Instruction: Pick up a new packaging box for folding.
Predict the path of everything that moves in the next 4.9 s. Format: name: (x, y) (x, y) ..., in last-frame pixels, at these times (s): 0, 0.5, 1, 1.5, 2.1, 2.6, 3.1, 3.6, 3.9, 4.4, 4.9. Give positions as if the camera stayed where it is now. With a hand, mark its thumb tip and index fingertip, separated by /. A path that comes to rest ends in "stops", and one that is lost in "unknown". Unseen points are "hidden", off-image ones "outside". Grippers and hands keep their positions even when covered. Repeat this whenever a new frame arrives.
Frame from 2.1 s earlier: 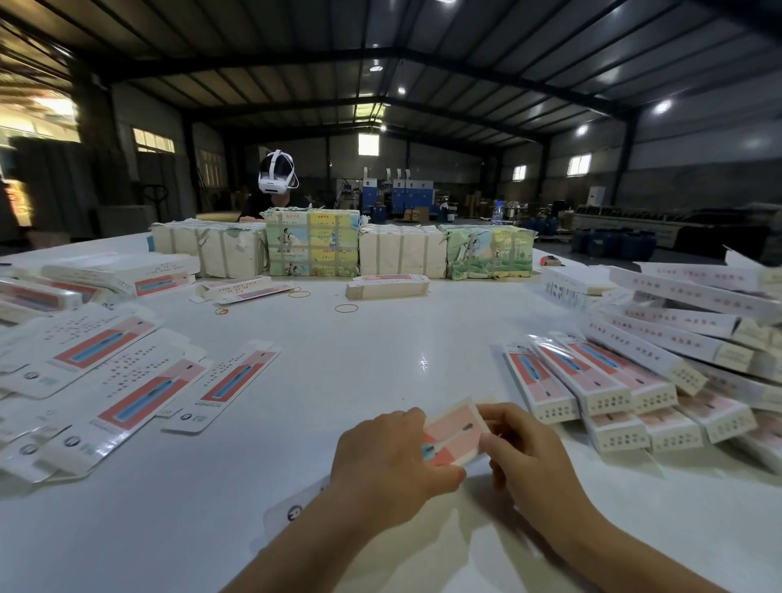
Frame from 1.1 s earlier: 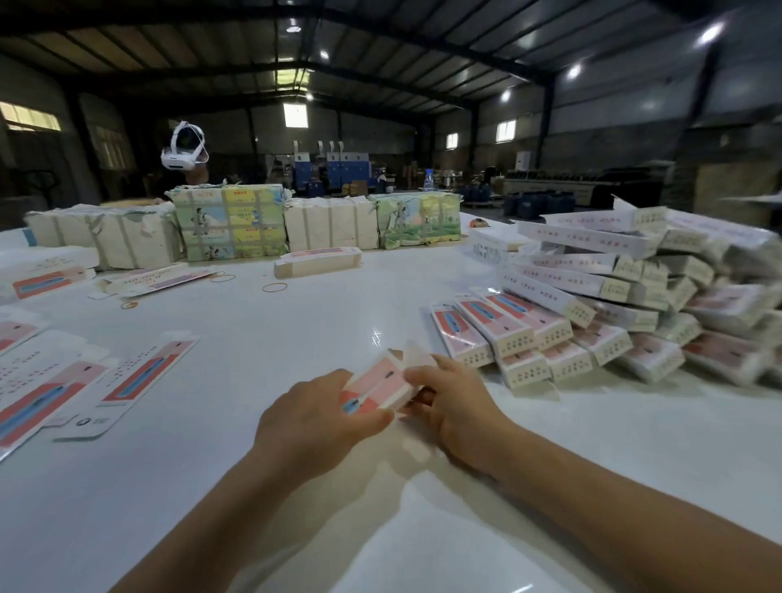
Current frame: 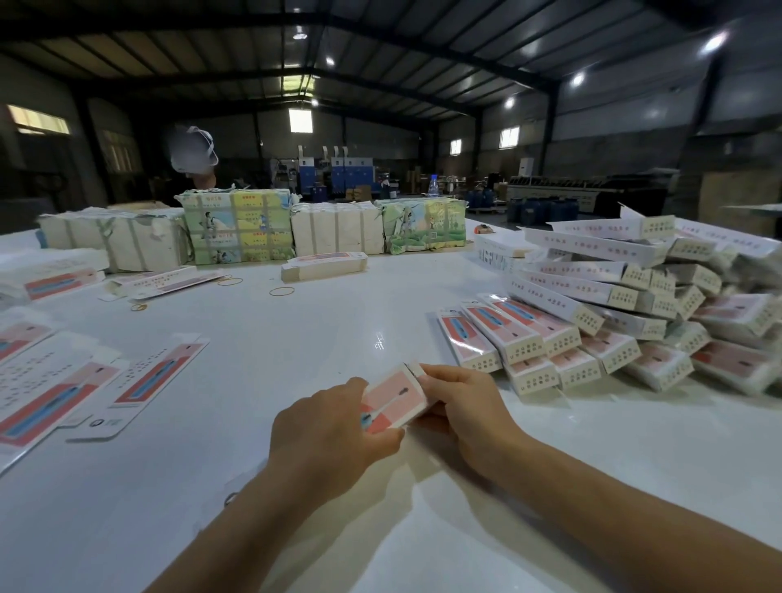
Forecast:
pink and white toothbrush box: (381, 408) (380, 409) (370, 400) (364, 429) (528, 288) (519, 300) stops
pink and white toothbrush box: (147, 383) (147, 383) (147, 383) (147, 383) (147, 383) (147, 383) (147, 383) (149, 381) (156, 382) (258, 352) (353, 417)
left hand: (405, 419)/(376, 388) (409, 418)/(371, 389) (394, 407)/(359, 387) (390, 435)/(375, 392) (373, 426)/(370, 404) (378, 423)/(375, 407) (321, 374)/(324, 374) (143, 399)/(108, 390) (179, 386)/(134, 380) (266, 335)/(247, 316) (399, 437)/(353, 369)
right hand: (418, 380)/(396, 374) (409, 381)/(395, 407) (383, 413)/(390, 343) (382, 446)/(360, 382) (548, 287)/(557, 272) (429, 330)/(427, 322) (394, 405)/(380, 401) (412, 445)/(398, 427) (403, 435)/(392, 422) (401, 378)/(397, 360) (425, 381)/(411, 364)

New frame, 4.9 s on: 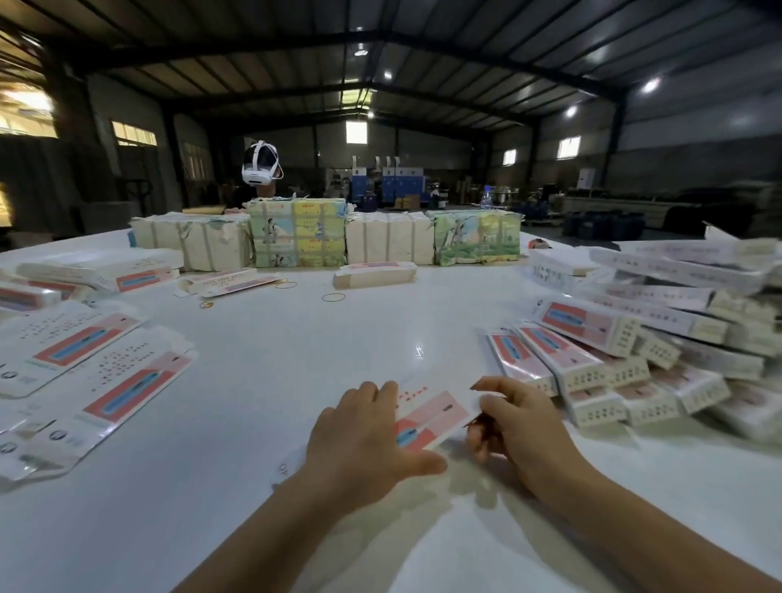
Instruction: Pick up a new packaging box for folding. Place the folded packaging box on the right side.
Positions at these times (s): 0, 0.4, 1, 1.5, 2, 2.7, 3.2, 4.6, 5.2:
pink and white toothbrush box: (401, 430) (396, 419) (407, 414) (401, 413) (411, 425) (415, 436) (423, 425) (428, 435) (413, 444)
left hand: (449, 458)/(404, 382) (437, 433)/(393, 362) (430, 438)/(401, 401) (436, 428)/(404, 395) (449, 441)/(412, 412) (453, 456)/(417, 416) (467, 437)/(425, 417) (465, 456)/(425, 400) (444, 472)/(418, 418)
right hand: (478, 402)/(464, 382) (451, 406)/(434, 379) (443, 431)/(437, 421) (467, 395)/(459, 378) (452, 407)/(459, 355) (453, 410)/(440, 410) (459, 397)/(450, 392) (460, 402)/(453, 428) (445, 463)/(418, 377)

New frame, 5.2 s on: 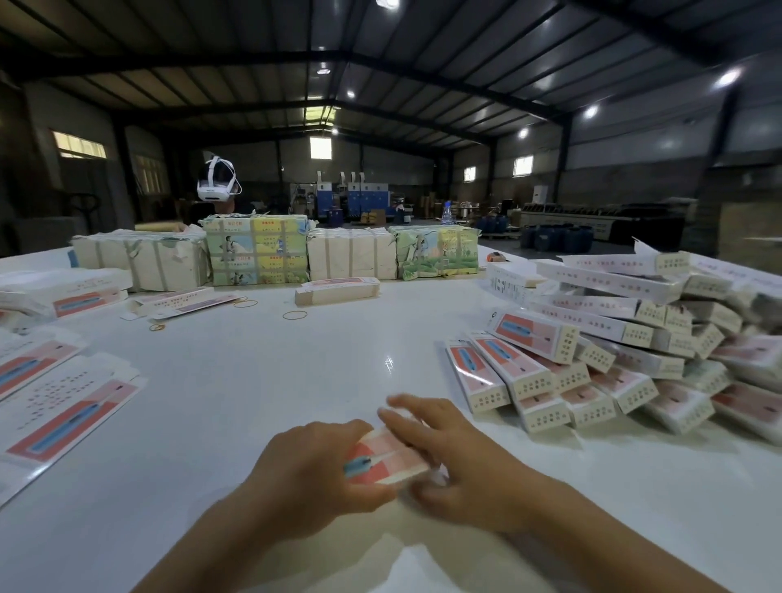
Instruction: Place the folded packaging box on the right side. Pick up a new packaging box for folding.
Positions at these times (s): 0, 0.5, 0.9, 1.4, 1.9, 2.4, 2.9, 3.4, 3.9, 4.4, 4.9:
pink and white toothbrush box: (369, 462) (510, 269) (536, 302) hidden hidden hidden hidden (551, 331) stops
pink and white toothbrush box: (51, 422) (51, 422) (51, 422) (51, 422) (51, 422) (55, 427) (188, 402) (368, 446) (360, 428) (361, 434) (369, 448)
left hand: (399, 488)/(375, 434) (377, 450)/(375, 427) (372, 449)/(377, 431) (372, 450)/(378, 434) (352, 434)/(350, 425) (85, 445)/(13, 422) (222, 414)/(189, 383) (408, 490)/(368, 403) (387, 445)/(364, 413) (390, 448)/(369, 422) (390, 468)/(366, 441)
right hand: (401, 478)/(373, 394) (526, 275)/(529, 254) (552, 301)/(556, 299) (500, 293)/(501, 275) (408, 443)/(395, 435) (430, 463)/(410, 444) (408, 425)/(396, 405) (415, 422)/(413, 409) (431, 404)/(422, 392) (420, 411)/(399, 416) (429, 429)/(406, 403)

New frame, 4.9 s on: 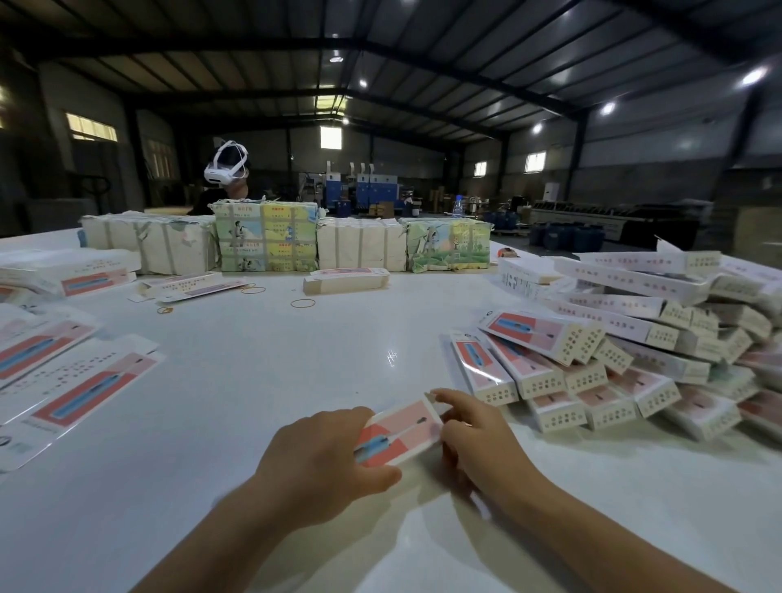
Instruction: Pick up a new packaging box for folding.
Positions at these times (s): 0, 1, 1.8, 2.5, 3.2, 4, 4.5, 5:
pink and white toothbrush box: (381, 443) (393, 423) (369, 436) (378, 432) (386, 441) (566, 297) (566, 309) (566, 309)
left hand: (401, 464)/(376, 435) (432, 430)/(406, 389) (417, 469)/(388, 389) (406, 465)/(381, 396) (425, 471)/(405, 410) (396, 455)/(393, 435) (394, 442)/(393, 419) (183, 355)/(158, 346)
right hand: (442, 425)/(418, 397) (423, 396)/(416, 359) (438, 393)/(418, 358) (395, 426)/(408, 363) (402, 425)/(415, 346) (596, 307)/(589, 303) (440, 374)/(426, 361) (426, 443)/(421, 434)

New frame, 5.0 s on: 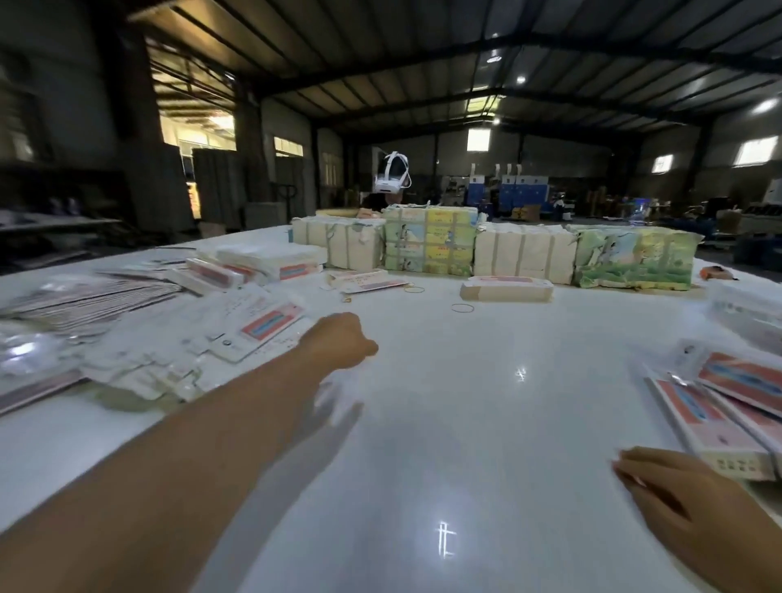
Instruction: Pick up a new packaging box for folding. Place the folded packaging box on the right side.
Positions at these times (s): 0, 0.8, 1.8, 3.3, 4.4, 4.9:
pink and white toothbrush box: (326, 362) (321, 355) (655, 472) (693, 496) (678, 487) (686, 481)
left hand: (377, 345)/(356, 333) (322, 360)/(306, 319) (630, 481)/(564, 391) (639, 495)/(590, 436) (637, 518)/(588, 430) (646, 489)/(592, 427)
right hand: (623, 495)/(615, 482) (627, 497)/(610, 476) (644, 451)/(628, 419) (623, 480)/(603, 459) (639, 459)/(634, 423) (639, 443)/(714, 390)

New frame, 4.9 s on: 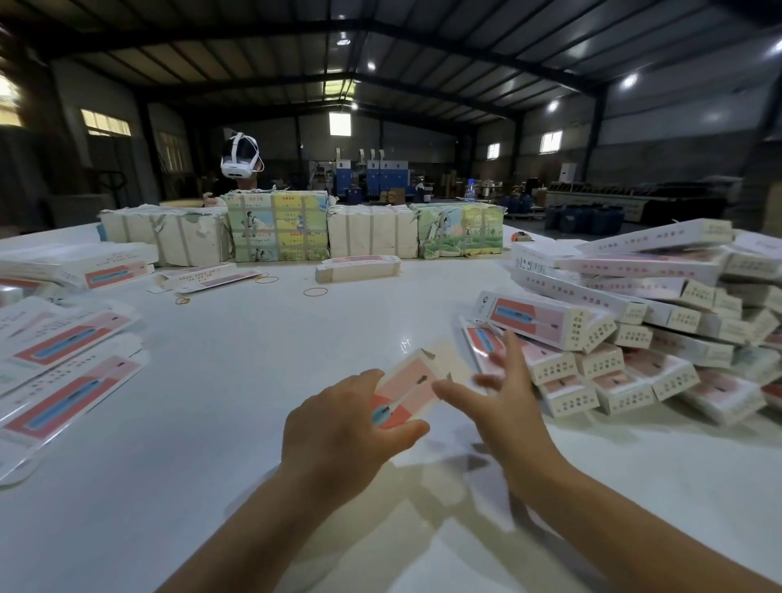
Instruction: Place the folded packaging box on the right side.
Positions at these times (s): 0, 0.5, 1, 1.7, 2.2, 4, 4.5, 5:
pink and white toothbrush box: (389, 403) (396, 413) (391, 412) (398, 416) (370, 415) hidden hidden hidden
pink and white toothbrush box: (55, 339) (55, 339) (55, 339) (55, 339) (55, 339) (55, 339) (53, 343) (196, 293)
left hand: (431, 418)/(399, 377) (437, 427)/(400, 391) (439, 430)/(405, 359) (451, 421)/(410, 361) (410, 432)/(383, 377) (315, 376)/(312, 358) (56, 362)/(23, 363) (168, 313)/(168, 285)
right hand: (430, 382)/(483, 327) (430, 376)/(411, 378) (448, 372)/(433, 347) (439, 384)/(419, 385) (407, 439)/(421, 341) (408, 443)/(403, 436) unknown

